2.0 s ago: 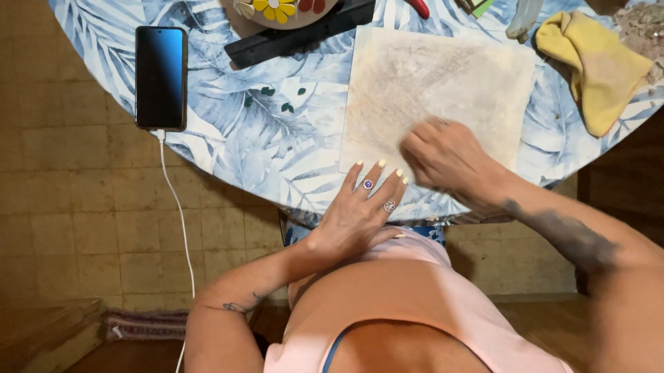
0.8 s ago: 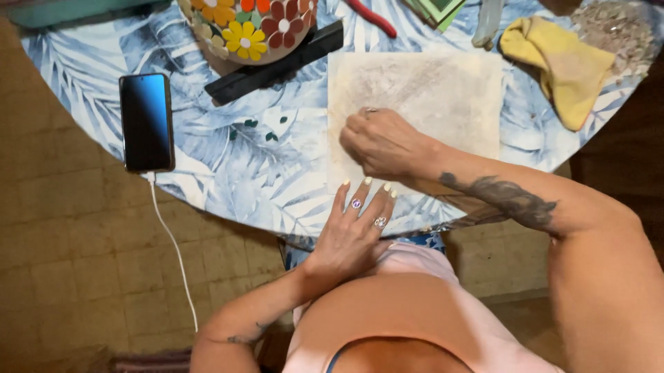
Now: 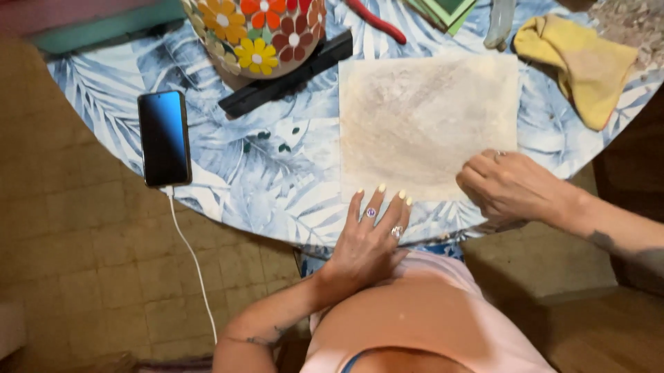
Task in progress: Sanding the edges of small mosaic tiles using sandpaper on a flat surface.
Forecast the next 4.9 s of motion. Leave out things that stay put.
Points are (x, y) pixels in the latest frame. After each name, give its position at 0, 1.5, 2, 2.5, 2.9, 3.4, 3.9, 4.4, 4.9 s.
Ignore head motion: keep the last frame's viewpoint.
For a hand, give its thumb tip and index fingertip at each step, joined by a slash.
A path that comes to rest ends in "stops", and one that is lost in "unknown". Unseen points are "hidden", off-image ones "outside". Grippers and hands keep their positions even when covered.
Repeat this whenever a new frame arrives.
left hand: (410, 252)/(408, 203) (425, 199)/(408, 143) (422, 209)/(407, 137) (412, 196)/(403, 123) (417, 191)/(407, 122) (427, 161)/(412, 106) (428, 125)/(436, 101) (428, 125)/(430, 111) (428, 198)/(421, 152)
right hand: (474, 183)/(476, 184) (465, 149)/(474, 147) (446, 139)/(456, 138) (417, 105)/(426, 108) (372, 74)/(376, 77) (494, 106)/(503, 110) (444, 106)/(440, 121) (433, 111)/(424, 142) (434, 131)/(445, 133)

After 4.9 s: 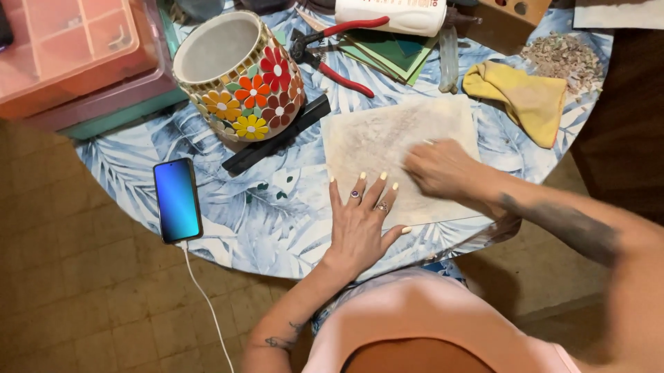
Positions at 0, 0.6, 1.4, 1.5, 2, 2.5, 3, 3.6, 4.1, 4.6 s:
left hand: (408, 228)/(396, 190) (406, 230)/(395, 187) (408, 230)/(395, 186) (407, 231)/(394, 187) (411, 204)/(401, 169) (400, 173)/(406, 154) (409, 189)/(402, 167) (398, 218)/(394, 187) stops
right hand: (407, 169)/(417, 170) (420, 166)/(430, 167) (342, 128)/(354, 129) (360, 136)/(371, 137) (440, 159)/(445, 175) (401, 158)/(410, 185) (415, 168)/(424, 179) (372, 133)/(379, 133) (355, 120)/(366, 122) (486, 142)/(496, 160)

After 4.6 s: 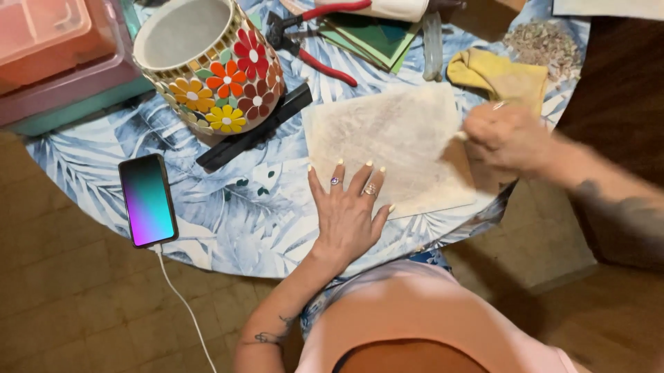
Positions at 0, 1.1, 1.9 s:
left hand: (389, 208)/(381, 174) (389, 190)/(380, 162) (380, 204)/(372, 170)
right hand: (474, 126)/(484, 144) (410, 164)/(419, 170) (436, 172)/(446, 175)

